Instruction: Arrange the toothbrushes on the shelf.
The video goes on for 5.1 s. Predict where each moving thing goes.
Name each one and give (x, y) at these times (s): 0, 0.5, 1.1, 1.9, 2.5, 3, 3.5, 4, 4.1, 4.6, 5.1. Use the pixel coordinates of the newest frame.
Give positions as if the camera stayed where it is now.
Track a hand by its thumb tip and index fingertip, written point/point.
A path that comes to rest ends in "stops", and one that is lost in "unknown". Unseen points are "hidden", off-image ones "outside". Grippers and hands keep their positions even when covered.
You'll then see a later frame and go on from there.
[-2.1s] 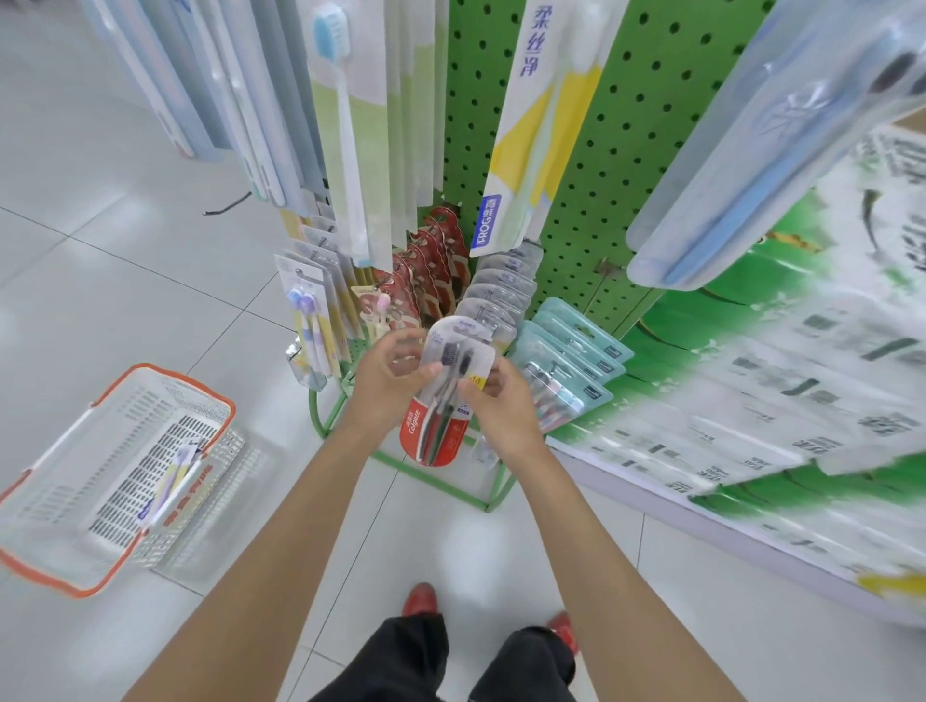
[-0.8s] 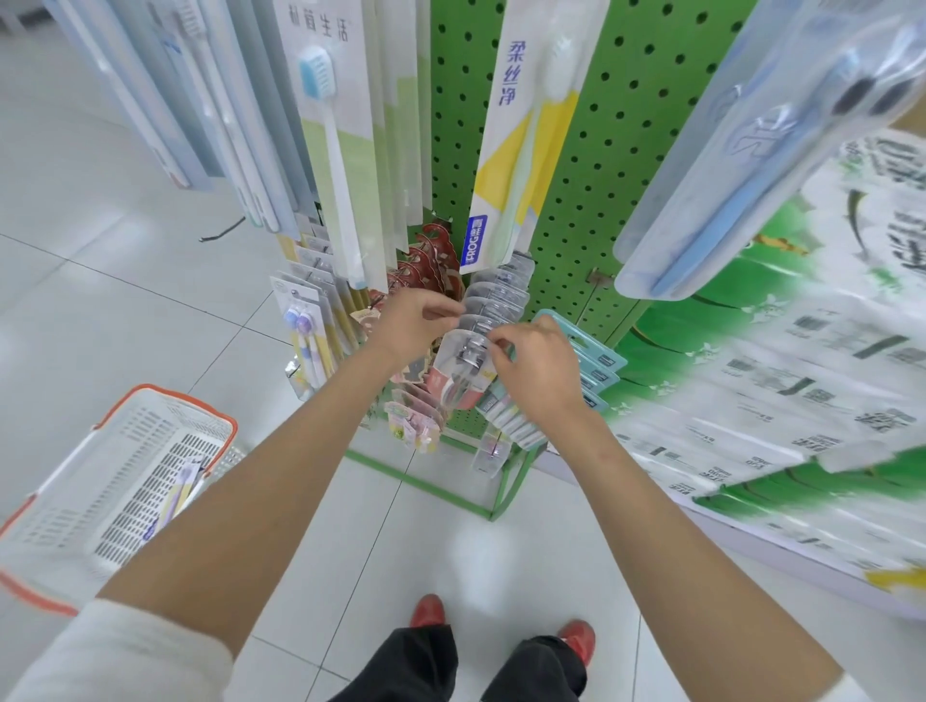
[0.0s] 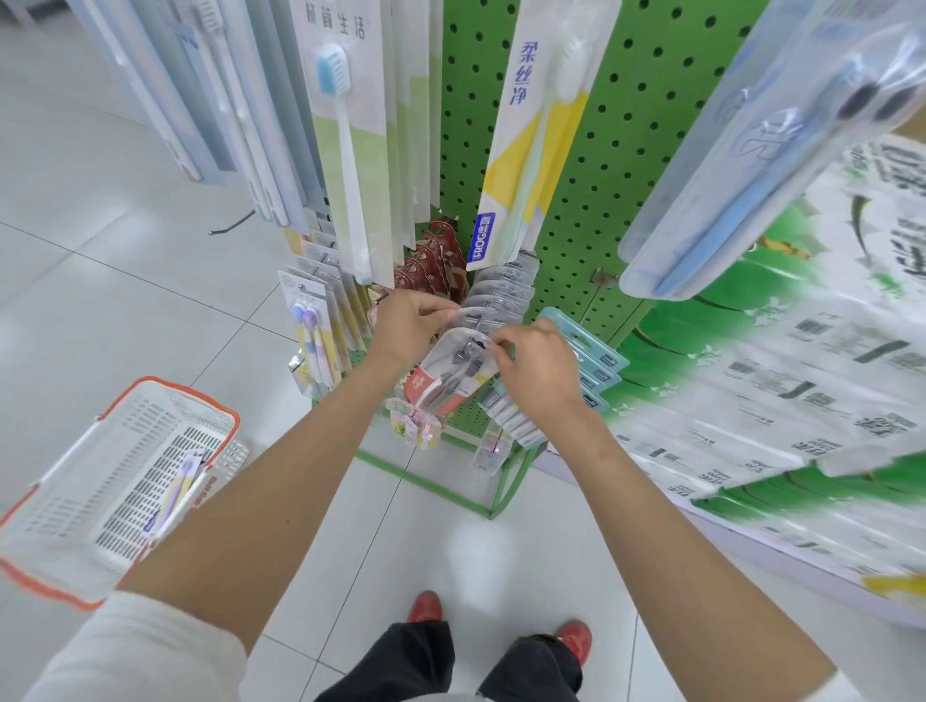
red and white Colgate toothbrush twin pack: (450, 372) (458, 378) (479, 369) stops
red and white Colgate toothbrush twin pack: (466, 326) (412, 363) (426, 424) (453, 454) (459, 438) (443, 425) (444, 431) (455, 453) (465, 456) (463, 450) (396, 406)
left hand: (454, 312)/(458, 311) (397, 335)/(399, 328) (366, 358)/(377, 348) (411, 387)/(420, 387) (462, 375)/(417, 366) (409, 375)/(439, 372) (402, 373)/(446, 374) (422, 385)/(472, 392) (438, 389)/(483, 392) (448, 381)/(451, 351) (398, 365)/(387, 351)
right hand: (499, 343)/(496, 350) (496, 341)/(495, 351) (432, 370)/(426, 386) (448, 445)/(446, 422) (457, 463)/(449, 428) (460, 464)/(455, 443) (452, 504)/(449, 468) (472, 432)/(503, 392) (471, 431)/(499, 373) (472, 407)/(470, 379) (517, 349)/(509, 323)

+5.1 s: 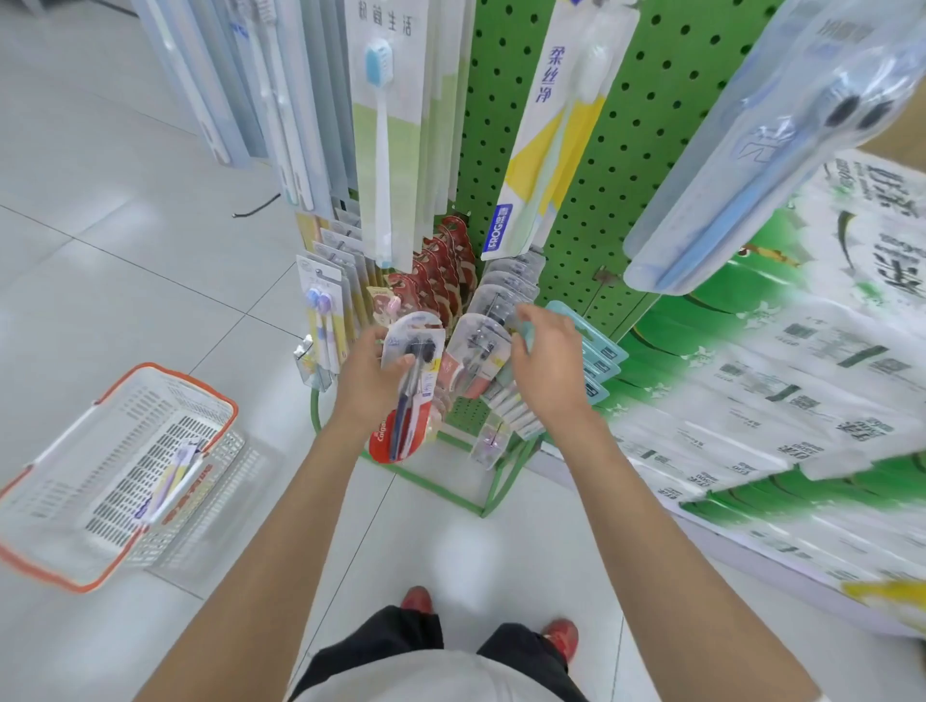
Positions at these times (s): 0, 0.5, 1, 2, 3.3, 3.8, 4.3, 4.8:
red and white Colgate toothbrush twin pack: (408, 386) (418, 338) (443, 331) (459, 315) (484, 316) stops
red and white Colgate toothbrush twin pack: hidden hidden hidden hidden (490, 299) (493, 303) (485, 302) (440, 337)
left hand: (410, 350)/(400, 336) (415, 340)/(402, 316) (446, 334)/(447, 312) (461, 333)/(465, 310) (470, 292)/(483, 279) (485, 298)/(488, 294) (468, 296)/(474, 297) (411, 331)/(426, 335)
right hand: (524, 338)/(517, 314) (510, 330)/(489, 335) (500, 331)/(486, 325) (501, 302)/(495, 306) (508, 334)/(506, 316) (504, 337)/(508, 310) (499, 338)/(496, 319) (500, 346)/(495, 341)

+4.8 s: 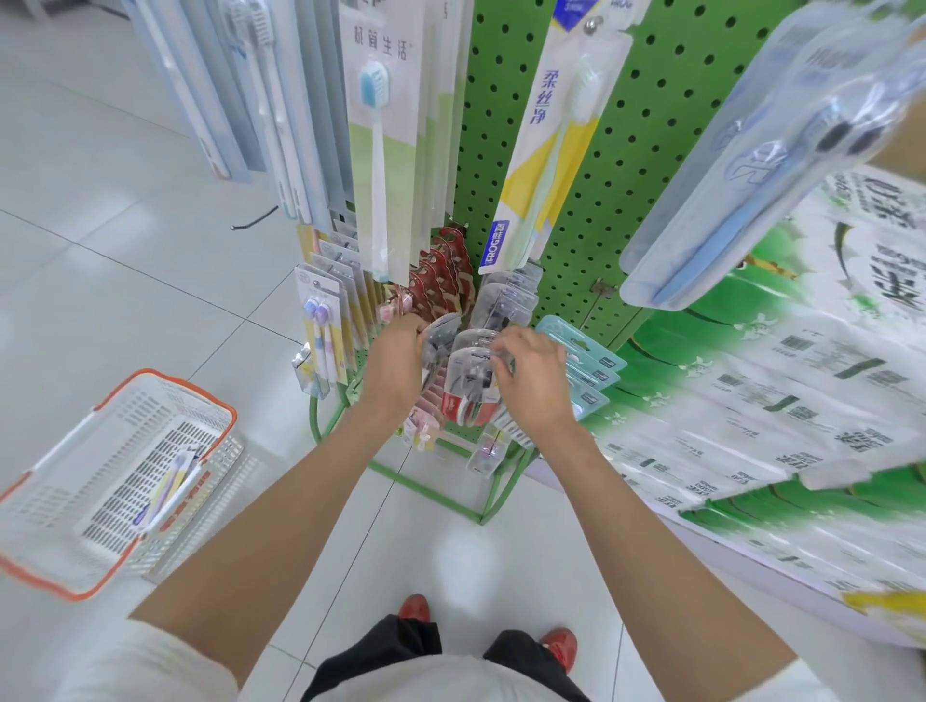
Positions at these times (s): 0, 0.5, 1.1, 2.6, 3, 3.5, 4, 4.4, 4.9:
red and white Colgate toothbrush twin pack: (437, 349) (405, 390) (402, 406) (461, 432) (455, 417) (443, 410) (437, 420) (455, 430) (460, 433)
left hand: (408, 342)/(423, 346) (374, 370)/(386, 380) (377, 371)/(385, 378) (429, 367)/(423, 360) (430, 357)/(408, 333) (412, 360)/(431, 365) (387, 361)/(421, 358) (417, 366)/(453, 361) (449, 391)/(468, 365)
right hand: (497, 358)/(492, 352) (497, 347)/(496, 346) (496, 340)/(497, 337) (476, 433)/(468, 417) (459, 443)/(453, 406) (470, 429)/(456, 427) (454, 465)/(451, 436) (469, 371)/(471, 366) (465, 373)/(451, 368)

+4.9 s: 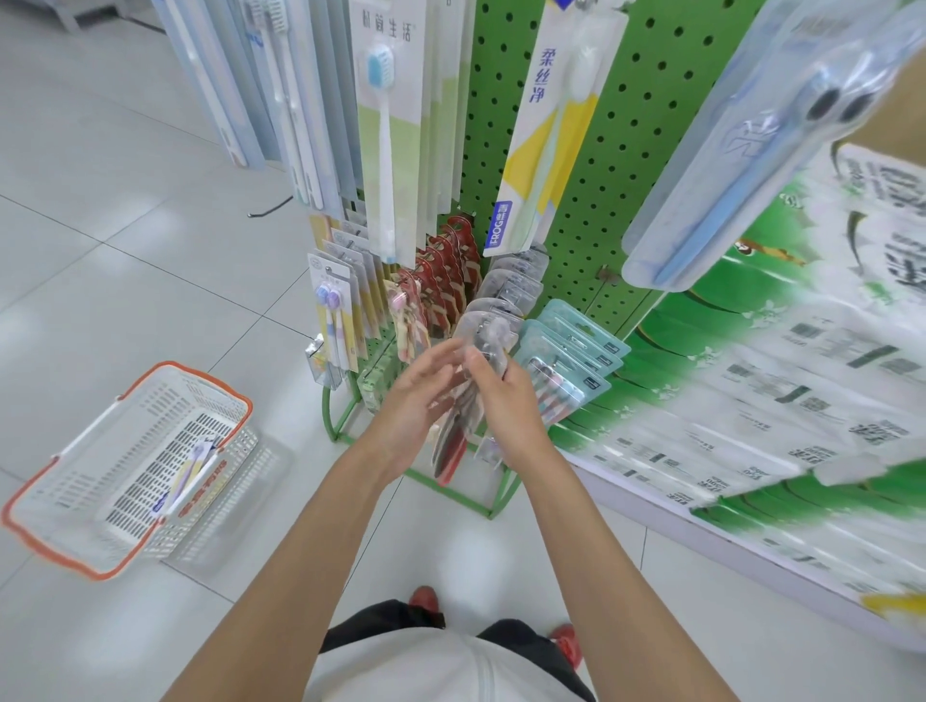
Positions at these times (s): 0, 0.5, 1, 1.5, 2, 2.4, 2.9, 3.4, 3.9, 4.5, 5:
red and white Colgate toothbrush twin pack: (463, 407) (434, 419) (411, 347) (444, 291) (459, 286) (458, 283) (468, 288) (480, 297) (491, 296) stops
left hand: (453, 369)/(472, 345) (430, 356)/(439, 354) (406, 322)/(419, 324) (440, 297)/(455, 303) (413, 310)/(438, 281) (413, 305)/(436, 284) (442, 284)/(459, 278) (465, 295)/(480, 289) (459, 290)/(480, 278) (495, 278)/(500, 270) (481, 279)/(483, 277)
right hand: (469, 351)/(456, 348) (458, 363)/(452, 354) (524, 312)/(516, 297) (504, 325)/(499, 317) (508, 315)/(501, 321) (514, 309)/(503, 309) (515, 310)/(504, 312) (515, 310)/(503, 310) (506, 324)/(509, 311) (498, 339)/(504, 326) (500, 329)/(505, 328)

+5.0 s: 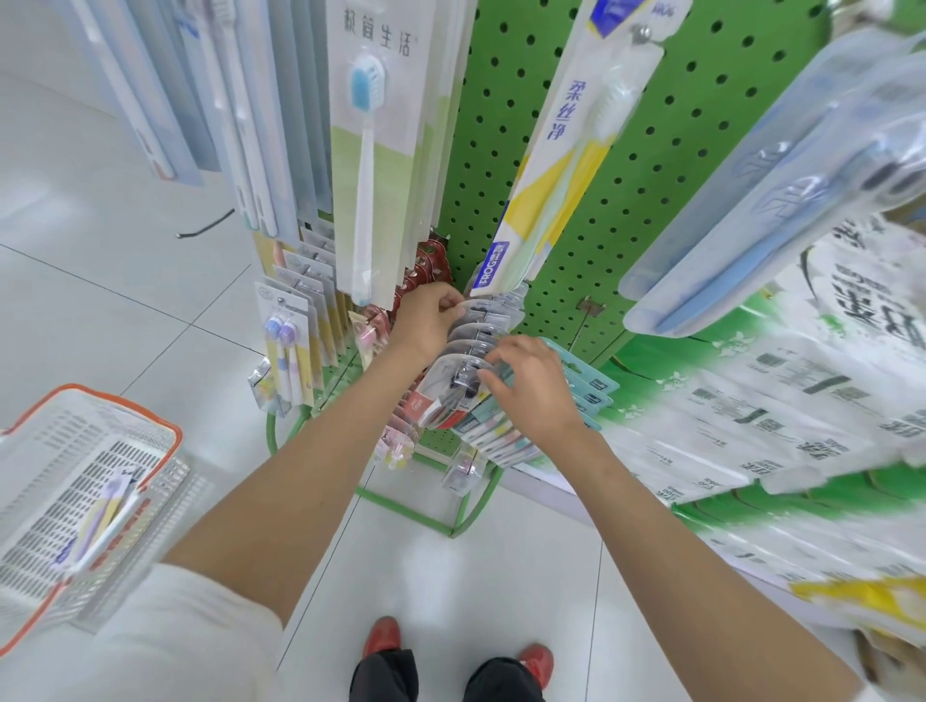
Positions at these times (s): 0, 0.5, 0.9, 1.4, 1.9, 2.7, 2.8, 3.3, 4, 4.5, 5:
red and white Colgate toothbrush twin pack: (480, 314) (444, 325) (413, 359) (387, 393) (441, 456) (456, 469) (459, 469) (428, 447) (436, 462) (450, 487) (478, 423)
left hand: (459, 310)/(461, 308) (418, 325)/(428, 329) (392, 353)/(401, 356) (357, 384)/(367, 381) (405, 372)/(415, 368) (405, 417)/(410, 404) (406, 417)/(412, 404) (419, 420)/(433, 408) (425, 426)/(428, 408) (455, 450)/(466, 427) (481, 465)/(481, 411)
right hand: (484, 369)/(488, 366) (484, 367)/(490, 374) (485, 366)/(490, 371) (483, 367)/(490, 353) (478, 413)/(486, 387) (484, 475)/(467, 474) (489, 472)/(472, 472) (460, 470)/(465, 433) (455, 508)/(447, 489) (473, 437)/(474, 450) (466, 412)/(496, 386)

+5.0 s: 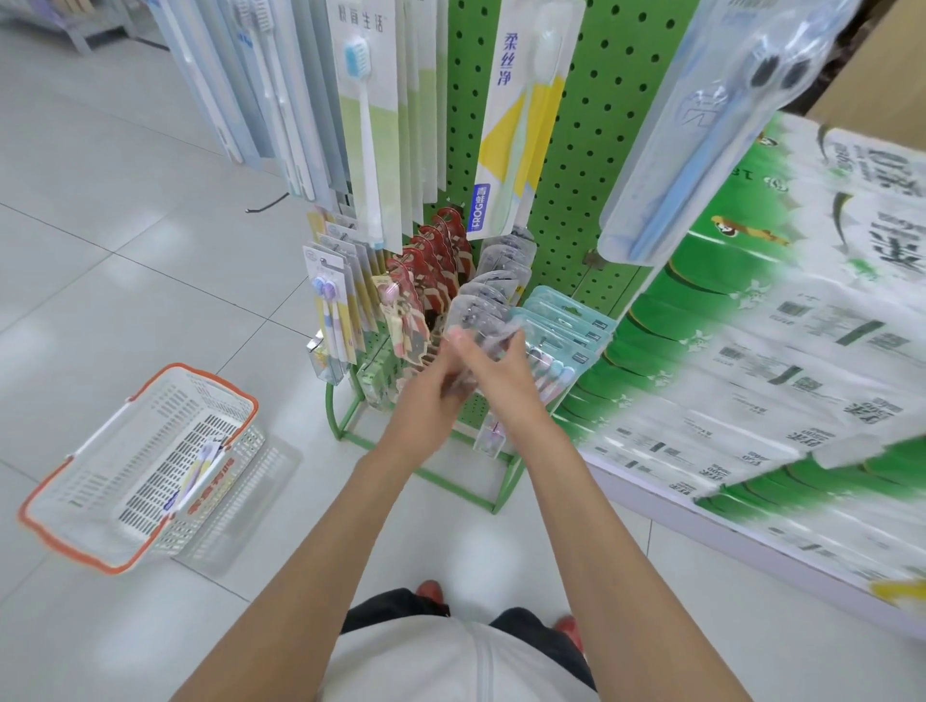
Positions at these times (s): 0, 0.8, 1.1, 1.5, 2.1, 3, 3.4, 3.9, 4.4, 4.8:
red and white Colgate toothbrush twin pack: (475, 347) (453, 361) (416, 346) (422, 309) (448, 282) (487, 272) stops
left hand: (476, 382)/(478, 338) (439, 311)/(443, 317) (409, 291)/(406, 300) (412, 272)/(422, 271) (439, 253)/(447, 261) (482, 263)/(492, 270) (484, 261)/(487, 266) (479, 249)/(487, 254) (493, 255)/(496, 253) (477, 248)/(479, 255)
right hand: (456, 328)/(493, 321) (442, 332)/(456, 310) (490, 320)/(489, 302) (513, 275)/(494, 262) (498, 281)/(490, 289) (506, 284)/(498, 282) (510, 284)/(501, 285) (509, 285)/(501, 287) (519, 263)/(513, 260) (510, 265)/(508, 265)

